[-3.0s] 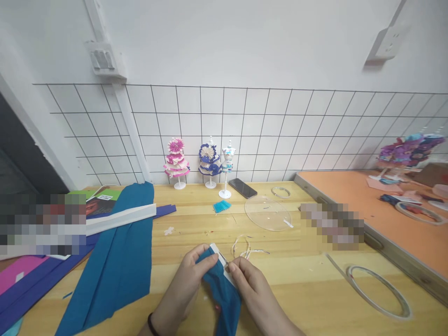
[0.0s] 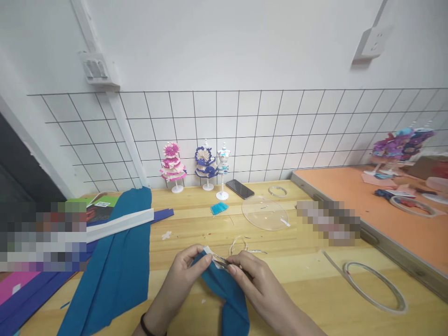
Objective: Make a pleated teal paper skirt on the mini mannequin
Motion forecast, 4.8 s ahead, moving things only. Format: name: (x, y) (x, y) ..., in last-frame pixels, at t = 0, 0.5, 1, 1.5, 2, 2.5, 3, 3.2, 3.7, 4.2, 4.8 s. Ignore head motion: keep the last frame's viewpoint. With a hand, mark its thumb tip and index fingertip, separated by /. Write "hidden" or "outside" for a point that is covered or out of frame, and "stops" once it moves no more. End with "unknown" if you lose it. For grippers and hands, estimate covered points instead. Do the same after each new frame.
yellow and black thread snips: (232, 265) (233, 265) (232, 267) (233, 267) (233, 266) (238, 256) (247, 258) (243, 261) (245, 260) (240, 262) (241, 263)
left hand: (213, 255)/(214, 261) (214, 253)/(218, 262) (213, 250)/(215, 259) (199, 242)/(210, 246) (212, 253)/(216, 261) (208, 249)/(211, 256) (213, 254)/(214, 252) (225, 268)/(226, 266) (227, 270)/(226, 268) (223, 264)/(226, 269) (219, 259)/(216, 247)
right hand: (231, 267)/(223, 269) (233, 269)/(224, 265) (233, 271)/(225, 264) (233, 272)/(224, 265) (233, 270)/(226, 263) (238, 257)/(231, 253) (232, 262)/(235, 254) (226, 266)/(233, 266) (232, 258)/(237, 263) (225, 273)/(233, 271) (226, 273)/(233, 273)

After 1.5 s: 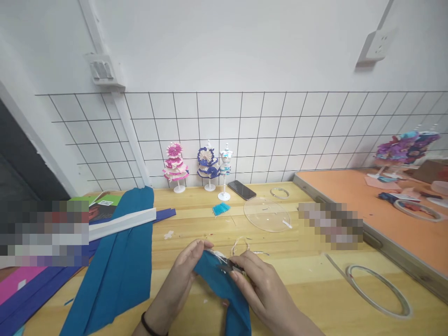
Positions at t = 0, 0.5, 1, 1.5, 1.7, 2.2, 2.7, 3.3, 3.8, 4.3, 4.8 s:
yellow and black thread snips: (235, 268) (236, 266) (240, 256) (249, 259) (245, 261) (248, 260) (243, 263) (244, 264) (246, 260) (253, 261) (231, 263)
left hand: (202, 242)/(212, 246) (215, 253)/(218, 261) (211, 249)/(214, 256) (216, 254)/(217, 252) (228, 268)/(228, 266) (230, 270)/(228, 268) (225, 265)/(229, 269) (222, 259)/(218, 247) (224, 263)/(222, 267) (224, 263)/(221, 271) (217, 255)/(216, 262)
right hand: (235, 273)/(227, 266) (236, 270)/(228, 263) (240, 258)/(233, 254) (235, 263)/(238, 254) (229, 267)/(235, 267) (234, 259)/(240, 263) (228, 273)/(235, 271) (229, 273)/(236, 274) (232, 261)/(236, 269) (235, 255)/(233, 256) (233, 263)/(222, 266)

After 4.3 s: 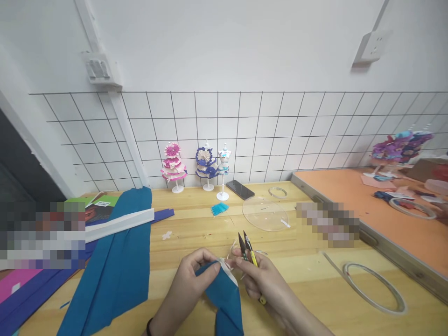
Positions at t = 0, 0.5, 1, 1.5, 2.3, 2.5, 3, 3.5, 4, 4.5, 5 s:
yellow and black thread snips: (251, 260) (230, 263) (229, 266) (228, 265) (228, 264) (228, 264) (228, 263) (229, 262) (244, 258) (245, 260) (247, 260)
left hand: (222, 263)/(219, 271) (216, 255)/(215, 262) (218, 257)/(215, 266) (224, 261)/(219, 271) (223, 260)/(220, 267) (224, 261)/(220, 267) (224, 260)/(220, 268) (225, 262)/(220, 272) (218, 257)/(216, 266) (220, 259)/(217, 264) (225, 266)/(219, 255)
right hand: (233, 254)/(232, 256) (232, 263)/(220, 266) (232, 262)/(218, 264) (230, 261)/(217, 265) (228, 259)/(235, 286) (229, 260)/(236, 285) (230, 258)/(222, 277) (229, 259)/(221, 258) (245, 244)/(233, 251) (229, 266)/(229, 247) (230, 261)/(231, 245)

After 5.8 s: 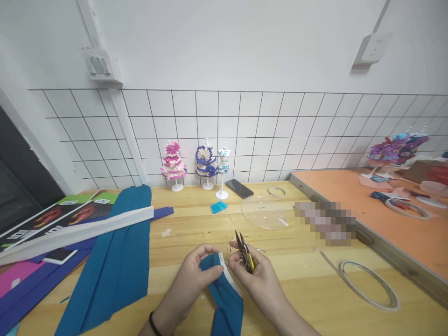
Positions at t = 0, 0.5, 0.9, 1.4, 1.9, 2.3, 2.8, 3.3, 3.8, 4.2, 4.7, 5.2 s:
teal paper strip with white edge: (226, 297) (226, 297) (212, 290) (201, 286) (188, 291) (170, 294) (177, 296) (176, 304) (165, 274) stops
yellow and black thread snips: (246, 255) (250, 251) (253, 243) (231, 268) (263, 239) (241, 245) (257, 231) (249, 230) (225, 242) (228, 247) (225, 264) (219, 257)
bunch of thin white paper trimmings: (235, 248) (235, 248) (237, 251) (240, 247) (241, 250) (235, 253) (245, 242) (238, 243) (209, 258) (199, 248) (171, 239) (209, 263)
left hand: (226, 265)/(220, 255) (225, 264)/(221, 260) (207, 245)/(203, 248) (190, 233)/(186, 224) (170, 228)/(168, 219) (156, 230)/(156, 221) (170, 231)/(159, 221) (175, 235)/(177, 228) (216, 257)/(224, 246) (197, 236)/(202, 248) (173, 227)/(179, 229) (217, 251)/(219, 258)
right hand: (229, 258)/(230, 247) (233, 255)/(233, 246) (239, 248)/(241, 229) (219, 283)/(217, 252) (248, 239)/(248, 230) (242, 258)/(242, 227) (252, 238)/(251, 221) (242, 238)/(241, 224) (212, 254)/(212, 241) (220, 257)/(217, 240) (217, 274)/(214, 285) (221, 268)/(213, 248)

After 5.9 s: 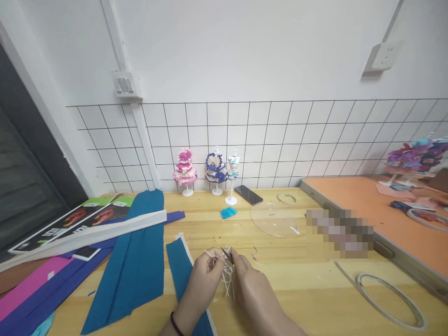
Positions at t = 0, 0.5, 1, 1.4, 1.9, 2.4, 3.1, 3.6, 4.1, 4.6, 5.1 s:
teal paper strip with white edge: (182, 273) (182, 273) (182, 273) (196, 283) (190, 279) stops
yellow and black thread snips: (230, 258) (229, 258) (232, 268) (230, 269) (240, 259) (247, 254) (255, 248) (248, 254) (247, 254) (253, 252) (254, 250)
bunch of thin white paper trimmings: (224, 268) (225, 268) (219, 269) (213, 259) (216, 253) (225, 260) (235, 264) (230, 257) (225, 254) (237, 276) (233, 260)
left hand: (227, 254)/(227, 265) (228, 255)/(227, 266) (223, 259)/(223, 268) (216, 258)/(216, 267) (218, 245)/(220, 247) (232, 260)/(232, 258) (235, 271)/(231, 265) (236, 262)/(239, 253) (225, 249)/(224, 249) (238, 269)/(245, 267) (226, 255)/(234, 251)
right hand: (243, 279)/(231, 250) (247, 282)/(232, 248) (232, 273)/(220, 256) (228, 280)/(225, 284) (232, 260)/(233, 269) (232, 257)/(237, 253) (239, 251)/(244, 243) (236, 256)/(238, 238) (229, 260)/(232, 245) (238, 254)/(240, 239) (237, 254)/(241, 239)

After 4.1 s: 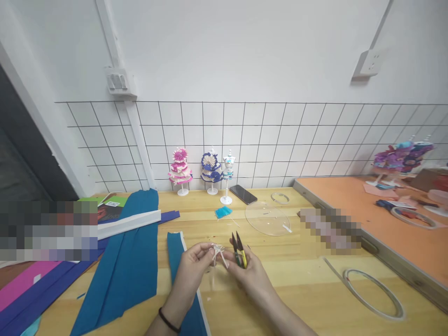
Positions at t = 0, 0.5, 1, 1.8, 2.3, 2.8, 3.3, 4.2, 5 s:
yellow and black thread snips: (239, 252) (244, 250) (246, 248) (243, 255) (238, 256) (257, 248) (265, 258) stops
bunch of thin white paper trimmings: (218, 253) (230, 274) (226, 258) (228, 262) (223, 258) (202, 250) (222, 264) (181, 243) (176, 239)
left hand: (218, 248)/(218, 248) (231, 267)/(237, 265) (220, 253)/(227, 250) (228, 261)/(234, 256) (223, 256)/(220, 248) (203, 239)/(202, 233) (218, 249)/(213, 235) (186, 232)/(185, 226) (184, 233)/(184, 228)
right hand: (223, 259)/(226, 244) (231, 253)/(234, 238) (230, 252)/(235, 238) (232, 257)/(233, 239) (229, 257)/(229, 237) (258, 251)/(256, 249) (230, 254)/(227, 263) (253, 254)/(249, 263) (215, 261)/(210, 269)

